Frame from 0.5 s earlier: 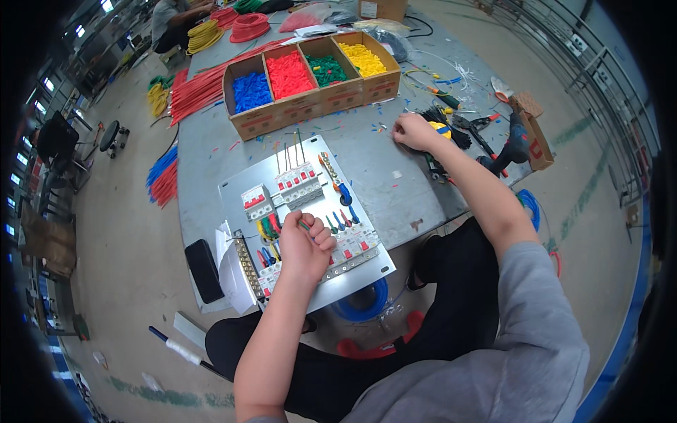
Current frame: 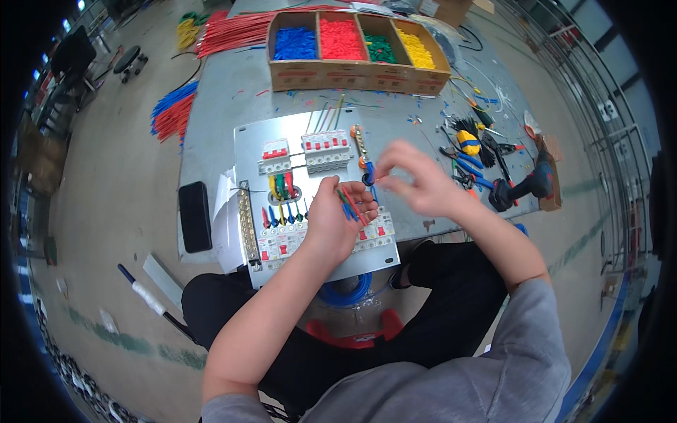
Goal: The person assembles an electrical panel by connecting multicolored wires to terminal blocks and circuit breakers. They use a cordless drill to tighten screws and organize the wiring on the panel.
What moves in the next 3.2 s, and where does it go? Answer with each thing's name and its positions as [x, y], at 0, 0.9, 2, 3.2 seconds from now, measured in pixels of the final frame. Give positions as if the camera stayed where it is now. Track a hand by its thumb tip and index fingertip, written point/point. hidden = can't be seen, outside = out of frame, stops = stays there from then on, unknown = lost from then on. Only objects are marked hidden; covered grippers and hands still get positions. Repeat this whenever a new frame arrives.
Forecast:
bunch of short colored wire offcuts: [349, 205] [263, 200] hidden hidden
left hand: [333, 178]/[353, 186] [270, 179]/[271, 185] [571, 158]/[567, 167] [422, 290]/[414, 280]
right hand: [382, 184]/[382, 179] [404, 252]/[405, 249] [368, 285]/[356, 273] [413, 298]/[409, 292]

